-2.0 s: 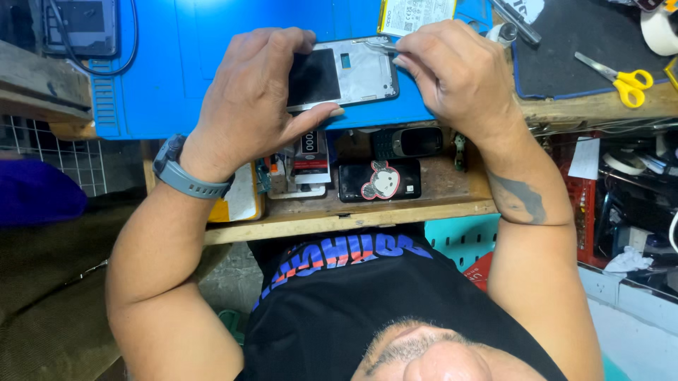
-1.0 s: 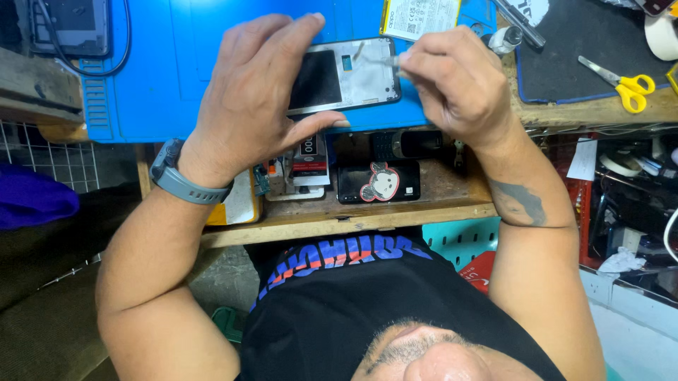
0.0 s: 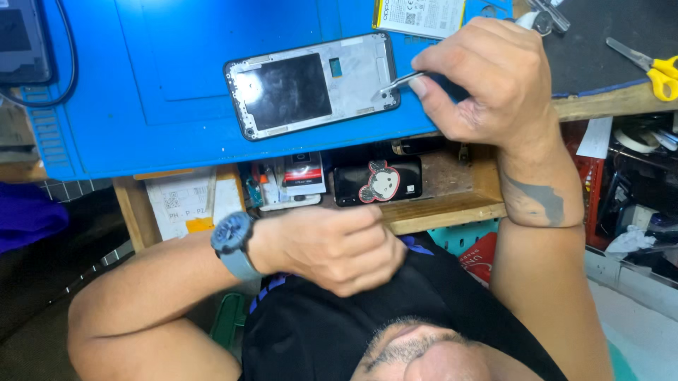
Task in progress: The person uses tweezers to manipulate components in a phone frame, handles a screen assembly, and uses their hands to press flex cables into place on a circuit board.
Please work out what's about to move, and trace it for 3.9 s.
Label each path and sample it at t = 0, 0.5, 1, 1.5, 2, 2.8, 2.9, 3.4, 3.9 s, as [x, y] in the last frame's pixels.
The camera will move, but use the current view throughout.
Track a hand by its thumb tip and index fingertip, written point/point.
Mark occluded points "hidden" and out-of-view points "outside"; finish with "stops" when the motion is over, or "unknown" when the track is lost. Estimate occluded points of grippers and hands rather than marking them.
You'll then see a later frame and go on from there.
phone frame with circuit board: [311, 86] [325, 86] [324, 86] [323, 86] [305, 101] [305, 101] [305, 101] [310, 94] [305, 92]
curved metal tweezers: [413, 76] [413, 89] [407, 92] [402, 100] [389, 109] [301, 57] [299, 56] [296, 62] [289, 62]
small grey adhesive strip: [366, 110] [366, 110] [367, 114] [361, 123] [358, 125] hidden hidden hidden hidden
left hand: [391, 262]/[403, 241] [336, 140]/[293, 75] [327, 128]/[310, 55] [322, 134]/[296, 50] [384, 255]/[348, 241] [332, 205]/[331, 195] [310, 183]/[300, 179] [274, 148]/[209, 70] [272, 142]/[213, 73]
right hand: [424, 75]/[431, 70] [422, 84]/[442, 80] [412, 93]/[423, 83] [396, 105]/[415, 84] [389, 102]/[385, 85] [343, 61]/[329, 47] [342, 59]/[328, 48] [332, 64]/[319, 52] [319, 64]/[313, 55]

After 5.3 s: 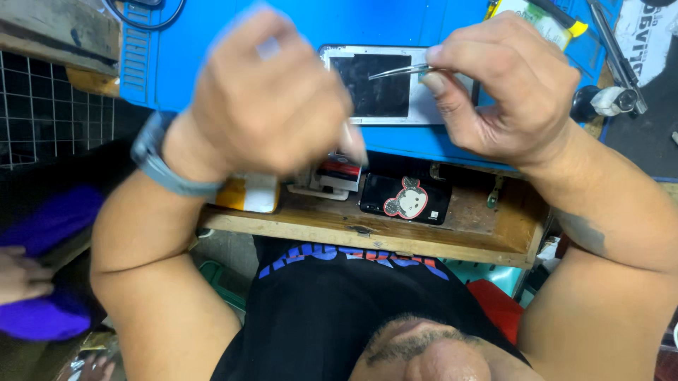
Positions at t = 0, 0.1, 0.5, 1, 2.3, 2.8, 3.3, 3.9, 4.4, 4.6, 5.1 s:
phone frame with circuit board: [394, 86] [394, 86] [394, 86] [388, 91] [437, 90] [437, 90] [426, 91] [383, 50] [385, 58] [385, 57] [343, 33]
curved metal tweezers: [415, 70] [404, 79] [391, 106] [388, 110] hidden hidden hidden hidden hidden hidden hidden
replacement screen with red film tab: hidden hidden hidden hidden hidden hidden outside outside outside outside [625, 32]
left hand: [362, 154]/[316, 124] [382, 225]/[329, 176] [343, 152]/[339, 79] [335, 136]/[332, 69] [321, 32]/[301, 42] [340, 96]/outside [339, 134]/outside [330, 101]/outside [357, 119]/outside [360, 117]/outside [310, 106]/outside
right hand: [431, 78]/[432, 65] [426, 81]/[423, 69] [407, 102]/[408, 95] [402, 107]/[407, 101] unknown

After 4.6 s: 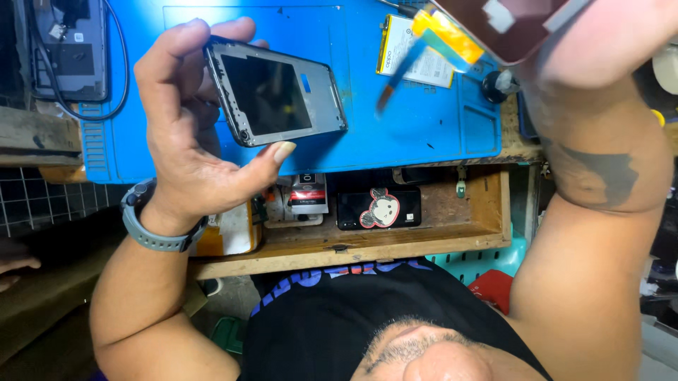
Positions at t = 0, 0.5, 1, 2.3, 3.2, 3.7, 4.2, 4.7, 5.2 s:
phone frame with circuit board: [278, 92] [231, 82] [284, 103] [284, 118] [329, 48] [331, 58] [333, 129] [346, 124] [345, 116]
replacement screen with red film tab: [549, 18] [493, 30] [438, 57] [291, 111] hidden hidden hidden hidden hidden
left hand: [288, 145]/[196, 43] [234, 144]/[118, 15] [293, 162]/[218, 56] [314, 155]/[259, 64] [310, 119]/[238, 35] [294, 95]/[301, 79] [321, 112]/[324, 99] [348, 166]/[334, 88] [345, 162]/[331, 77]

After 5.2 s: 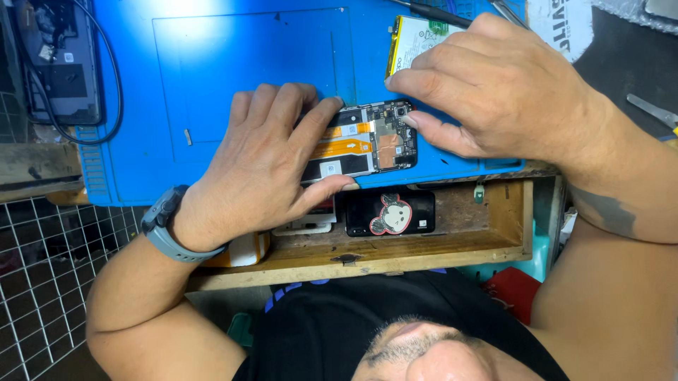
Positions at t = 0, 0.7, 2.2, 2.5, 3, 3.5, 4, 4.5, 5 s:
phone frame with circuit board: [345, 141] [338, 132] [341, 129] [338, 132] [342, 135] [342, 136] [342, 138] [346, 132] [349, 125]
left hand: [347, 183]/[331, 97] [350, 181]/[328, 90] [340, 146]/[328, 123] [343, 150]/[326, 125] [345, 150]/[343, 110] [347, 157]/[344, 105] [350, 169]/[333, 129] [349, 176]/[340, 114] [346, 172]/[337, 108]
right hand: [416, 120]/[396, 85] [406, 128]/[388, 97] [415, 140]/[376, 126] [410, 140]/[363, 125] [397, 149]/[358, 132] [403, 149]/[361, 132] [410, 146]/[368, 124] [484, 65]/[468, 35] [624, 86]/[645, 50]

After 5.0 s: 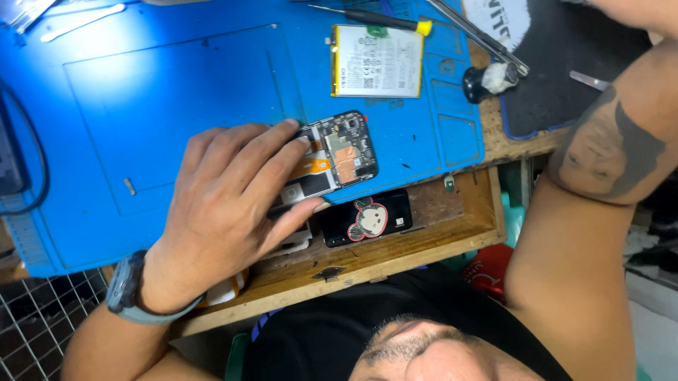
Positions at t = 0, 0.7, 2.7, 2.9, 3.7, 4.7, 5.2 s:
phone frame with circuit board: [314, 161] [328, 153] [304, 220] [304, 220] [304, 220] [300, 185] [300, 185]
silver-backed screen with orange flex cable: hidden hidden [296, 115] [307, 137] [328, 139] [354, 82] [355, 87]
left hand: [319, 202]/[299, 141] [324, 198]/[307, 121] [229, 170]/[231, 154] [233, 181]/[247, 155] [302, 211]/[207, 109] [313, 215]/[264, 143] [313, 218]/[267, 147]
right hand: [571, 73]/[585, 37] [603, 128]/[629, 101] [410, 168]/[369, 60] unknown

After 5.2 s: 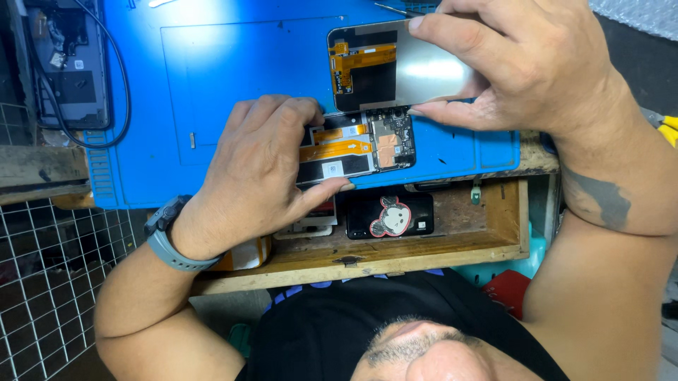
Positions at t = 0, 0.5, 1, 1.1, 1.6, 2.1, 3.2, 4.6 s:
silver-backed screen with orange flex cable: [403, 64] [401, 66] [390, 92] [386, 101] [367, 135] [364, 143] [323, 117] [416, 98]
black magnifier loupe with white tape: [548, 82] [548, 82] [548, 82] [548, 82] [548, 82] [548, 82] [548, 82] [429, 216]
left hand: [344, 185]/[315, 108] [345, 185]/[321, 103] [357, 195]/[348, 93] [357, 195]/[351, 99] [353, 170]/[345, 135] [348, 169]/[349, 148] [266, 147]/[268, 120] [385, 141]/[406, 108]
right hand: [427, 99]/[431, 28] [425, 103]/[423, 30] [405, 119]/[410, 51] [402, 128]/[401, 60] [384, 168]/[370, 105] [376, 177]/[367, 115] [506, 120]/[530, 41] [464, 264]/[461, 228]

